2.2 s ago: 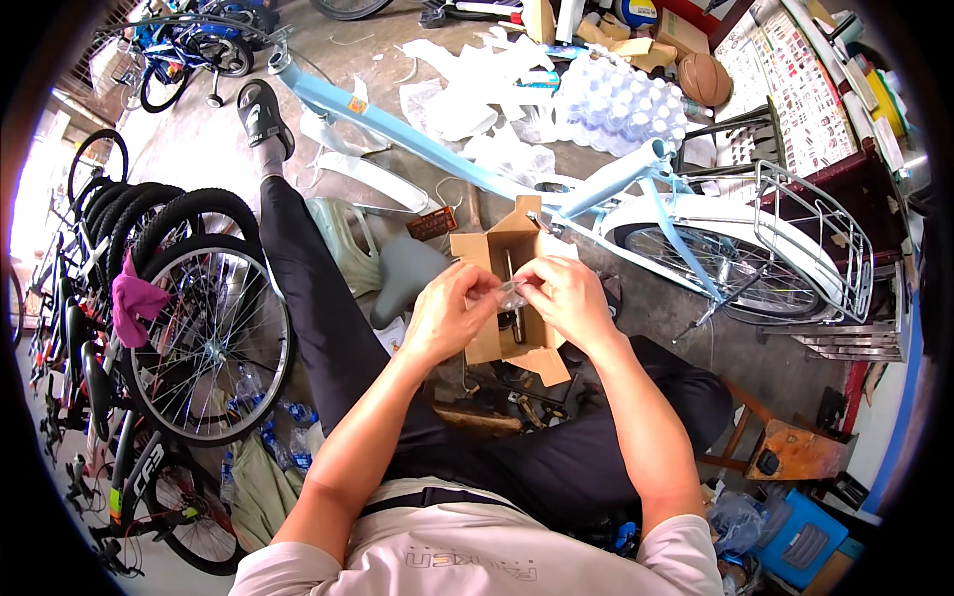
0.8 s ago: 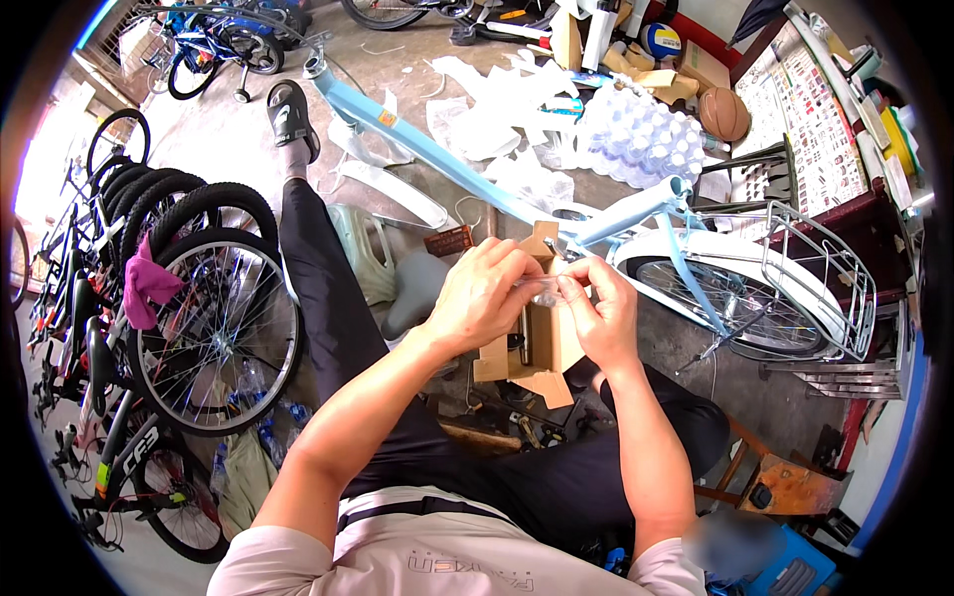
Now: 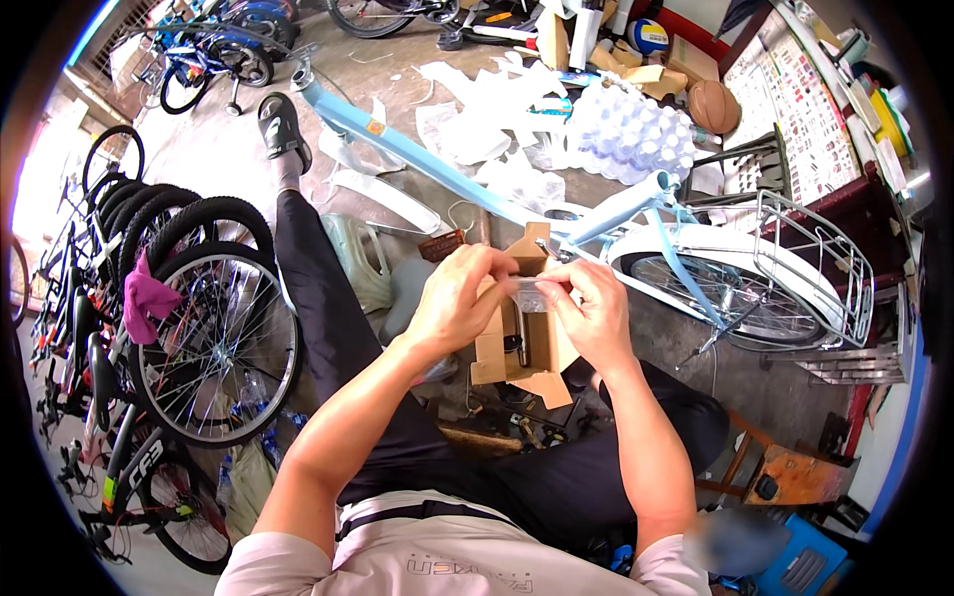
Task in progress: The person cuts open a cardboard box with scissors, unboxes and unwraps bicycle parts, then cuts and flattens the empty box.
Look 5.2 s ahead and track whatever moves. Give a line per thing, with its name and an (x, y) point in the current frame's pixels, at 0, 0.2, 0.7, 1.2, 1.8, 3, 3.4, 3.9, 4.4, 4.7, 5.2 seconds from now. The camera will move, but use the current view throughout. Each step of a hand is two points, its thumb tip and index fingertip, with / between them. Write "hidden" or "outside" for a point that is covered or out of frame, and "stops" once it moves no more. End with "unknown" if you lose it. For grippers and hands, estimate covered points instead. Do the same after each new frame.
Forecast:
small clear plastic bag of hardware: (529, 295) (509, 288) (745, 279) (794, 421) (777, 457) stops
brown cardboard box: (523, 325) (523, 325) (523, 325) (523, 325) (523, 325) (516, 301) (516, 304) (517, 317) stops
red and white bicycle reflector: hidden hidden hidden hidden hidden hidden (525, 310) (564, 310) (538, 309) (540, 308) (530, 305)
left hand: (513, 284)/(506, 272) (496, 288)/(489, 283) (468, 326)/(468, 319) (440, 366)/(441, 365) (430, 371)/(426, 371) (478, 369)/(488, 353) (482, 358)/(487, 349) (467, 354)/(470, 349) (518, 319)/(512, 275) (543, 323)/(530, 278) (539, 327)/(516, 280)
right hand: (544, 282)/(553, 283) (532, 285)/(540, 286) (755, 287)/(750, 284) (796, 424)/(794, 422) (780, 461)/(780, 460) (507, 353)/(510, 349) (531, 302)/(518, 300) (589, 293)/(559, 292) (567, 279)/(526, 298) (572, 276)/(532, 301) (567, 283)/(520, 284)

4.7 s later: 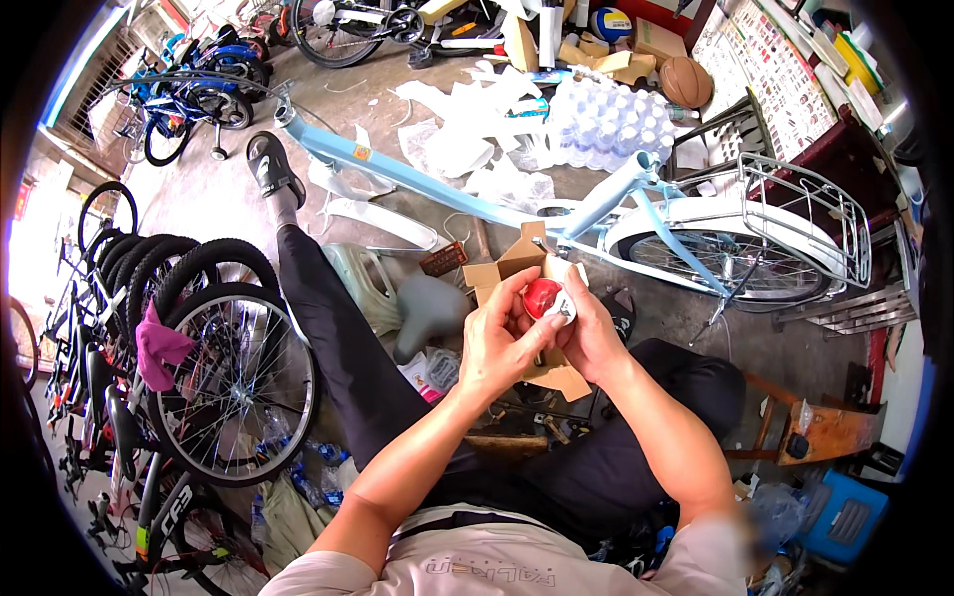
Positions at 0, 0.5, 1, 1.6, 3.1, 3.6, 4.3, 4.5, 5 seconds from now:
red and white bicycle reflector: (547, 302) (537, 301) (539, 308) (558, 298) (521, 301) stops
left hand: (553, 317)/(533, 275) (549, 321)/(520, 279) (529, 302)/(521, 294) (516, 308)/(515, 283) (518, 317)/(516, 271) stops
right hand: (573, 267)/(539, 297) (570, 274)/(525, 282) (564, 280)/(534, 317) (580, 267)/(534, 281) (541, 309)/(528, 281) (538, 313)/(526, 282) (539, 306)/(523, 284) stops

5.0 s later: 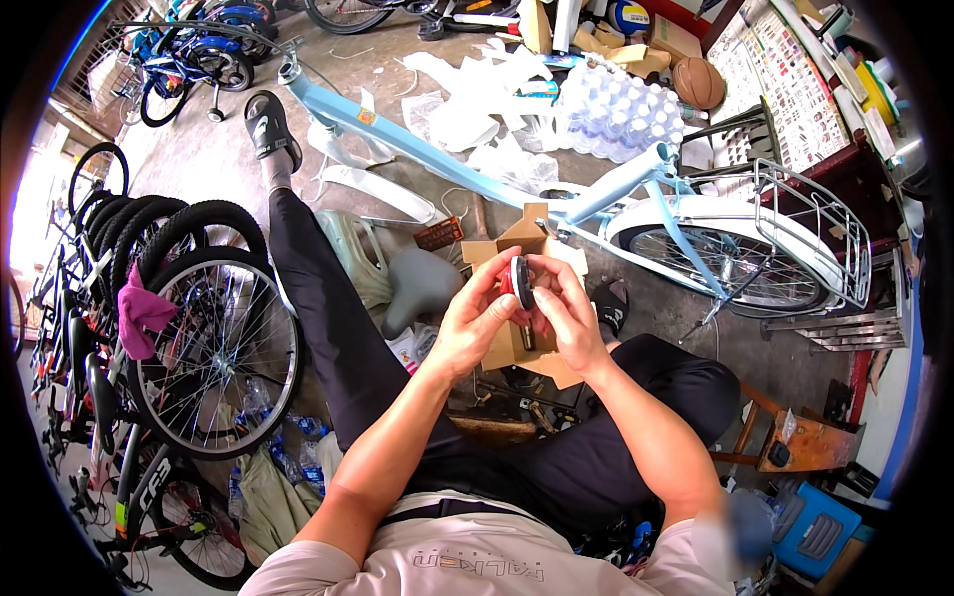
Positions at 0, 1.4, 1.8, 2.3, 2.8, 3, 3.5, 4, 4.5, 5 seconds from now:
red and white bicycle reflector: (519, 283) (545, 282) (543, 283) (525, 288) stops
left hand: (517, 297)/(515, 250) (527, 308)/(511, 255) (520, 300)/(521, 274) (530, 317)/(516, 263) (526, 313)/(513, 263) (528, 318)/(518, 269) stops
right hand: (540, 286)/(529, 267) (552, 276)/(542, 277) (552, 276)/(542, 277) (543, 282)/(537, 276) (560, 284)/(551, 274) (562, 290)/(547, 279) (558, 291)/(553, 285) (563, 286)/(550, 280) stops

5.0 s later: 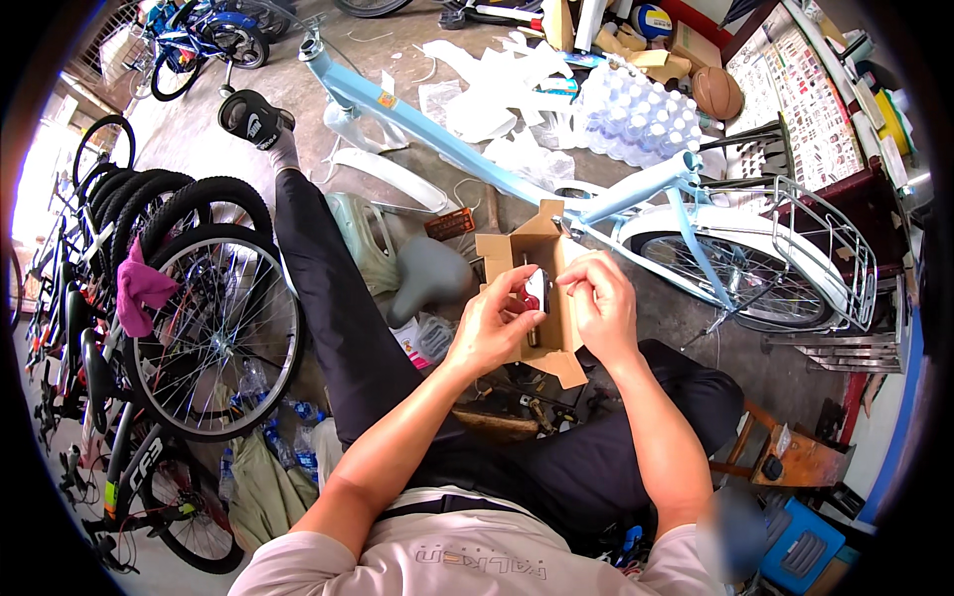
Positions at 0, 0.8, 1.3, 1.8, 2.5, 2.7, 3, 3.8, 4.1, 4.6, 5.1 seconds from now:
red and white bicycle reflector: (535, 291) (541, 291) (542, 292) (526, 285) (612, 265) (613, 268) (706, 305) (678, 318) (663, 316) (665, 302) (679, 290)
left hand: (540, 317)/(533, 269) (541, 319)/(538, 271) (542, 319)/(538, 271) (532, 309)/(523, 262) (517, 329)/(517, 293) (498, 352)/(503, 335) (501, 370)/(508, 357) (514, 267)/(512, 228) (528, 307)/(526, 297) (526, 310)/(522, 316) (529, 301)/(534, 309)
right hand: (580, 280)/(569, 273) (567, 271)/(546, 280) (566, 272)/(548, 281) (537, 283)/(533, 286) (616, 257)/(595, 246) (631, 267)/(605, 246) (729, 277)/(708, 283) (657, 310)/(663, 308) (643, 307)/(652, 306) (644, 294)/(659, 291) (653, 279)/(667, 274)

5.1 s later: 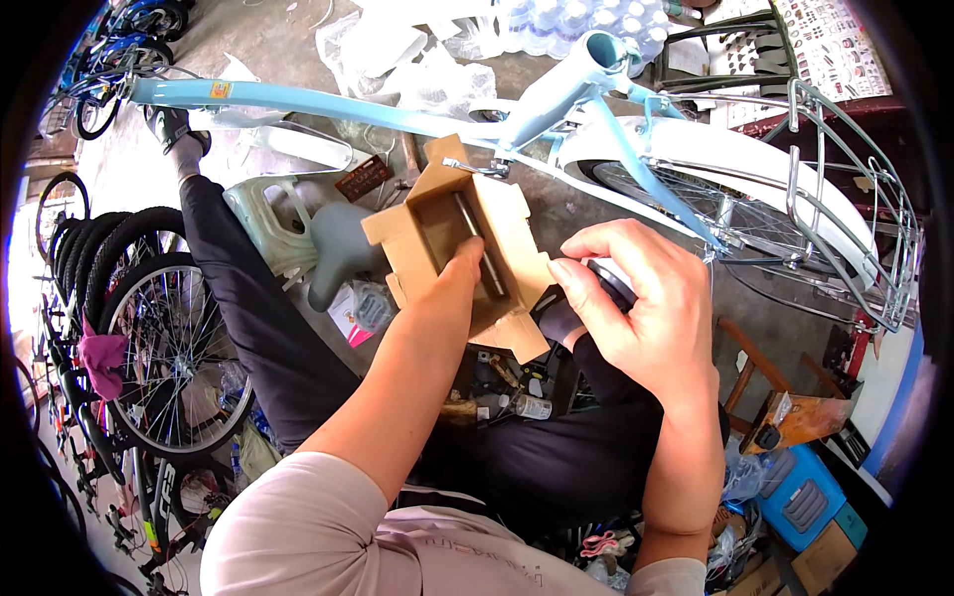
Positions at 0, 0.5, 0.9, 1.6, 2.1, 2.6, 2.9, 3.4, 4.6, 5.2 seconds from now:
brown cardboard box: (459, 250) (473, 251) (475, 254) (476, 256) (478, 256) (463, 282) (463, 282) (480, 256) (292, 288) (295, 269)
red and white bicycle reflector: (608, 283) (621, 272) (630, 267) (596, 268) (562, 266) (535, 308) hidden hidden hidden hidden
silver metal seat post: (480, 244) (480, 244) (480, 244) (487, 214) (492, 236) (414, 279) (409, 268) (439, 220) (473, 217) (496, 227)
left hand: (478, 241)/(487, 248) (483, 226)/(499, 230) (472, 219)/(492, 222) (487, 207)/(505, 208) (493, 201)/(505, 209) (455, 211)/(472, 213) (400, 219)/(405, 218) (473, 274)/(438, 277) (266, 348)/(275, 335) (267, 324)/(275, 313)
right hand: (563, 267)/(586, 258) (565, 249)/(586, 243) (584, 244)/(595, 240) (582, 257)/(593, 253) (550, 263)/(561, 259) (501, 339)/(542, 302) (499, 313)/(533, 302) (525, 291)/(562, 290) (463, 264)/(474, 269) (481, 257)/(491, 267)

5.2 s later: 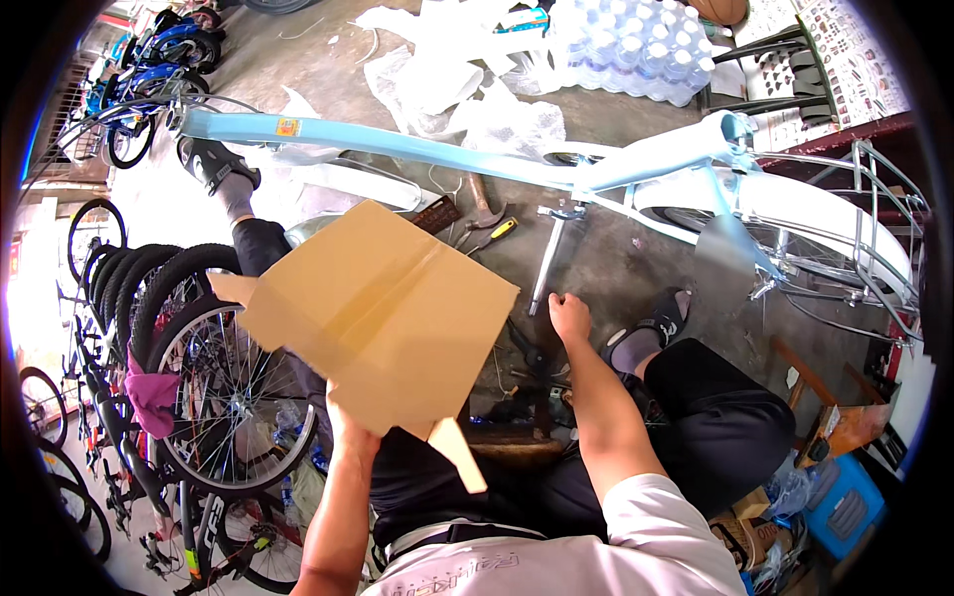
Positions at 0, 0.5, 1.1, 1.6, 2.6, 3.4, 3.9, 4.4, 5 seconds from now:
brown cardboard box: (380, 316) (355, 322) (374, 327) (380, 308) (344, 292) (398, 239) (507, 88) (584, 9) (567, 41)
red and white bicycle reflector: hidden hidden (578, 309) (548, 270) (534, 287) stops
grey bicycle saddle: (420, 293) (420, 293) (420, 293) (420, 293) (420, 293) (420, 293) (427, 281) (540, 345) (487, 277)
left hand: (346, 369)/(352, 357) (337, 342)/(344, 327) (352, 351)/(356, 337) (355, 351)/(355, 337) (344, 323)/(331, 306) (373, 294)/(311, 262) (436, 318)/(389, 300) (505, 378)/(489, 340) (489, 323)/(455, 300)
right hand: (552, 294)/(560, 303) (566, 316)/(568, 319) (571, 314)/(576, 302) (545, 280)/(547, 259) (582, 327)/(583, 293) (528, 196)/(496, 166) (725, 34)/outside (810, 36)/outside (784, 38)/outside

